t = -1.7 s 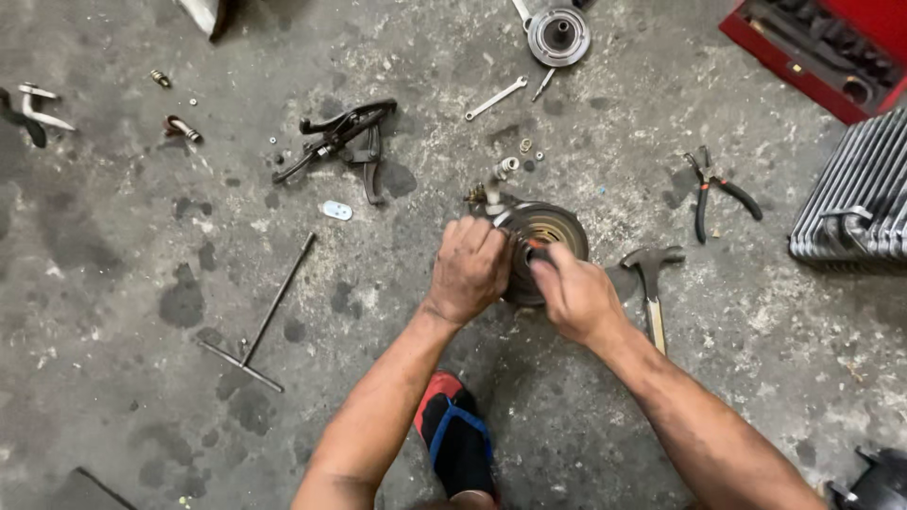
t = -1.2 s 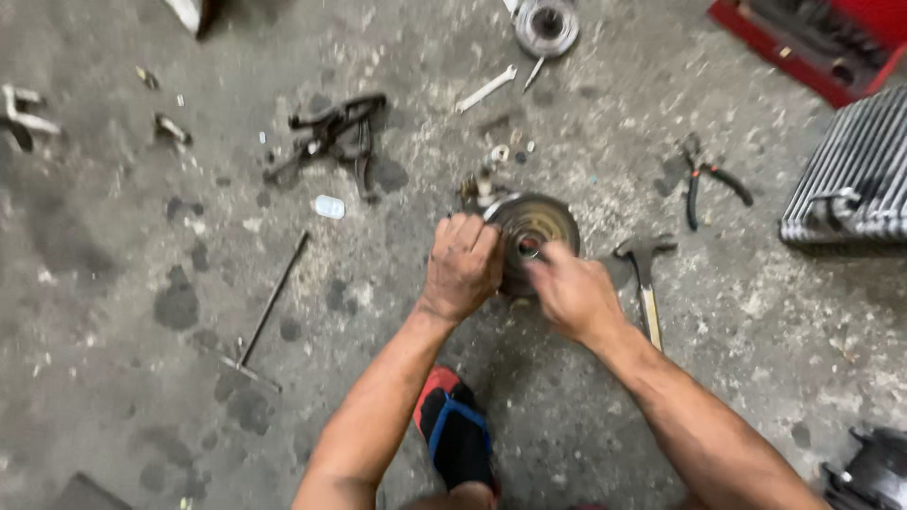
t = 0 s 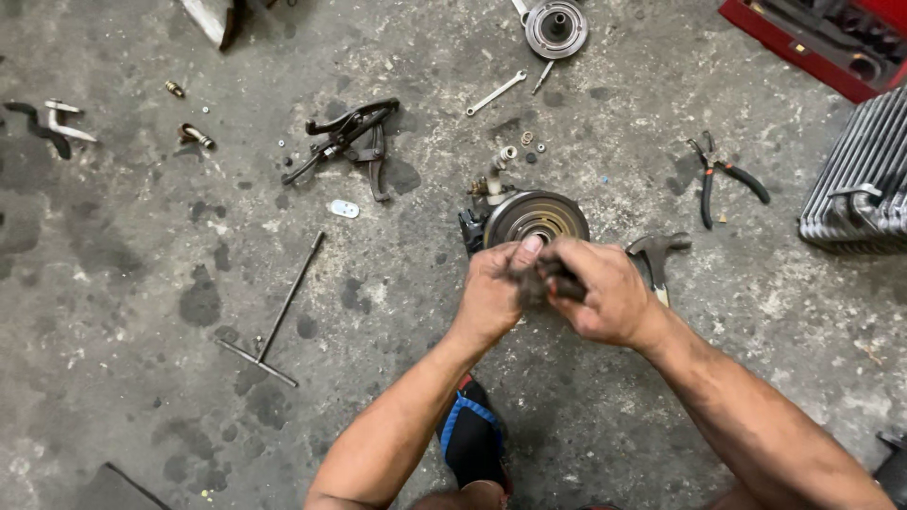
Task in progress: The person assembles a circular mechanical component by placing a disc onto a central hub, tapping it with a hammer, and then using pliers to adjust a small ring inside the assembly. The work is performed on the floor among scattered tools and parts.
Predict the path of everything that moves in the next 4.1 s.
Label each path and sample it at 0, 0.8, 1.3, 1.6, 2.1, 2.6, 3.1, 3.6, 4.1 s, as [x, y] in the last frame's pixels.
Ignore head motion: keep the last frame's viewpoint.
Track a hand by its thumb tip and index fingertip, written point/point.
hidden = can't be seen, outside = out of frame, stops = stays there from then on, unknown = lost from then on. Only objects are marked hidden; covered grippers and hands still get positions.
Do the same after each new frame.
long black snap-ring pliers with orange bands: [547, 279] [581, 190] [541, 238] [556, 236] [536, 232] [538, 233] [578, 187] [575, 187] [587, 227]
compressor with round pulley: [536, 229] [534, 242] stops
left hand: [534, 241]/[551, 263] [524, 246]/[514, 253] [511, 235]/[509, 236] [515, 234]/[510, 235] [515, 236]/[512, 238] [513, 234]/[509, 238] [525, 238]/[512, 257] [525, 235]/[515, 234] [518, 235]/[509, 236]
right hand: [548, 283]/[543, 261] [555, 229]/[554, 228] [553, 262]/[553, 248] [559, 252]/[566, 235] [555, 256]/[567, 249] [554, 256]/[563, 247] [556, 227]/[554, 230] [551, 220]/[554, 223] [587, 254]/[562, 252]

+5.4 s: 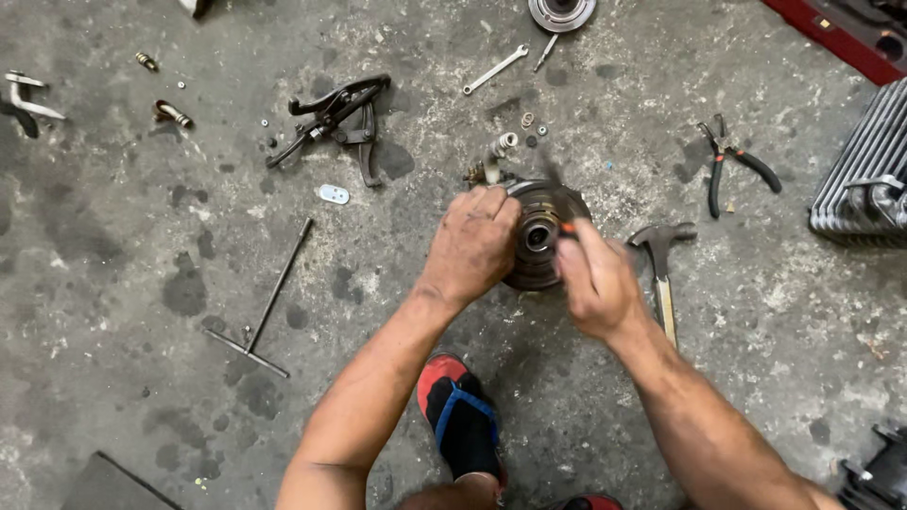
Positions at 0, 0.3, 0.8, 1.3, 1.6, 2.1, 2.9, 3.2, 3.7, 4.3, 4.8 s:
long black snap-ring pliers with orange bands: [563, 215] [580, 228] [576, 211] [617, 181] [627, 193] [635, 204] [688, 223] [679, 212] [647, 241] [668, 270] [797, 260]
compressor with round pulley: [537, 234] [536, 236] [537, 236] [535, 220] [535, 220] [547, 224] [563, 226] [577, 233] [618, 248] [648, 438] [648, 438]
left hand: [510, 227]/[512, 217] [515, 231]/[518, 214] [513, 227]/[517, 215] [550, 243]/[533, 254] [556, 251]/[535, 261] [539, 231]/[537, 210] [537, 224]/[542, 197] [544, 237]/[549, 200] [554, 224]/[564, 212] [648, 289]/[656, 226] [768, 298]/[752, 241]
right hand: [571, 247]/[561, 250] [575, 241]/[560, 244] [571, 235]/[564, 237] [587, 231]/[575, 238] [579, 233]/[573, 238] [606, 244]/[607, 255] [652, 261]/[650, 275] [648, 249]/[650, 255] [623, 260]/[628, 242] [701, 241]/[659, 254] outside

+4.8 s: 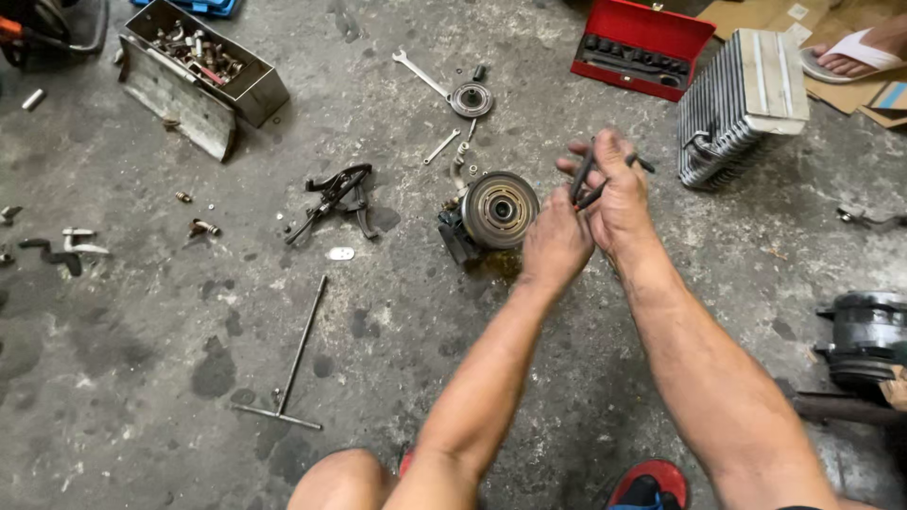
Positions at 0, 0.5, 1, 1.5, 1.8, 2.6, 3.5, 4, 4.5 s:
long black snap-ring pliers with orange bands: [582, 184] [539, 184] [518, 183] [510, 181] [509, 180] [507, 183] [517, 192] [550, 196] [560, 202]
compressor with round pulley: [493, 214] [486, 199] [483, 198] [479, 195] stops
left hand: [586, 212]/[567, 191] [492, 225]/[480, 196] [494, 225]/[483, 203] [495, 225]/[485, 204] [494, 225]/[484, 203] [494, 228]/[483, 206] [482, 218]/[444, 198] [478, 222]/[446, 199] [474, 231]/[444, 199]
right hand: [622, 133]/[598, 128] [569, 144]/[563, 111] [547, 152]/[542, 119] [542, 154]/[536, 121] [537, 152]/[529, 120] [527, 171]/[522, 125] [552, 166]/[543, 167] [603, 154]/[577, 161] [608, 155]/[584, 180]

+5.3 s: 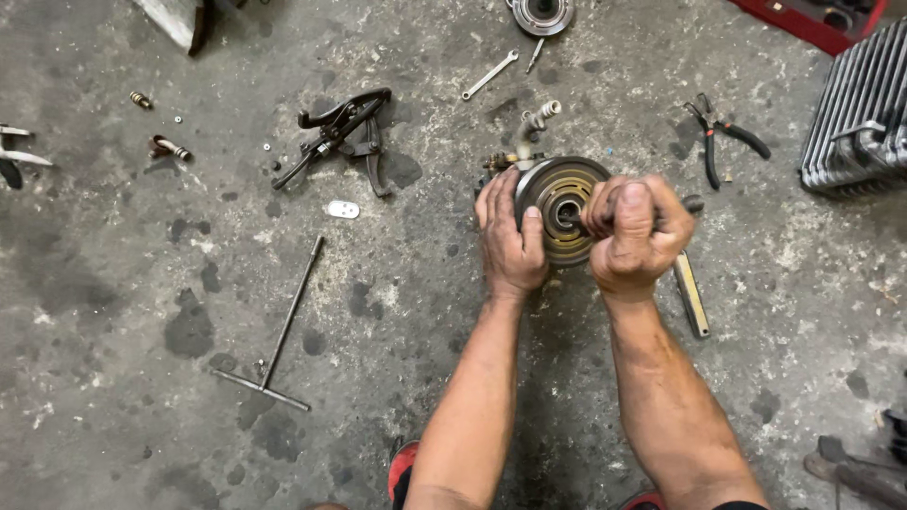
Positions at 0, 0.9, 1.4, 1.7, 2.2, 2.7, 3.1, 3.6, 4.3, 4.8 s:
long black snap-ring pliers with orange bands: [595, 218] [602, 226] [625, 197] [635, 206] [629, 215] [666, 207] [668, 218] [670, 231] stops
compressor with round pulley: [564, 211] [565, 214] [570, 211] [572, 211] [572, 209] [572, 212] [587, 213] [600, 201] [601, 211] [599, 224]
left hand: [533, 211]/[512, 171] [552, 222]/[514, 175] [556, 222]/[519, 172] [556, 222]/[521, 170] [555, 223]/[521, 171] [556, 220]/[520, 172] [574, 221]/[533, 175] [592, 225]/[538, 174] [595, 228]/[550, 175] [599, 235]/[549, 174]
right hand: [644, 190]/[624, 219] [663, 180]/[641, 220] [706, 129]/[671, 171] [721, 140]/[683, 180] [700, 163]/[670, 203] [687, 153]/[677, 173] [643, 198]/[684, 169] [603, 245]/[623, 197] [603, 260]/[625, 216] [709, 235]/[724, 222]

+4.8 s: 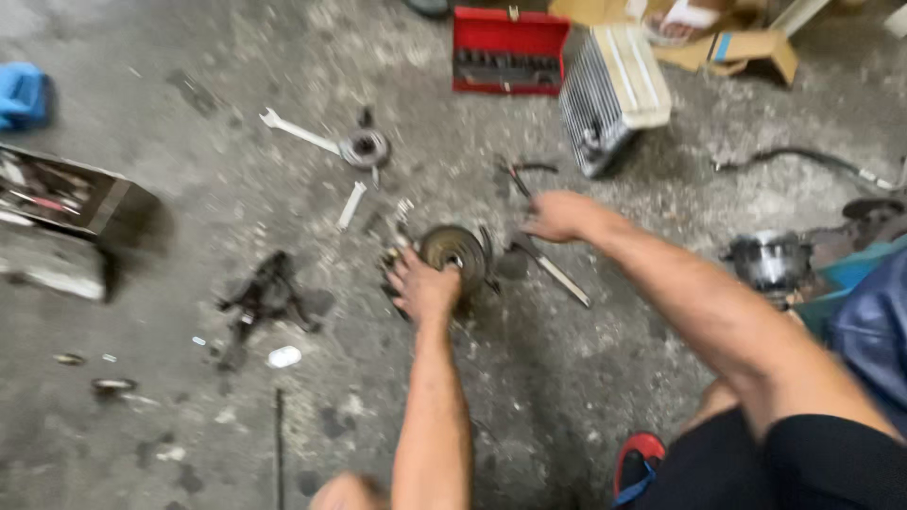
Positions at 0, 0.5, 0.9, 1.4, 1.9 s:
compressor with round pulley: [449, 261] [441, 261] [440, 320] [427, 336] [403, 354]
left hand: [454, 268]/[398, 247] [442, 269]/[392, 246] [441, 300]/[401, 303] [433, 327]/[398, 321] [418, 362]/[381, 357]
right hand: [522, 230]/[531, 217] [617, 121]/[627, 108] [565, 57]/[574, 50] [550, 96]/[558, 55] [565, 83]/[546, 26]

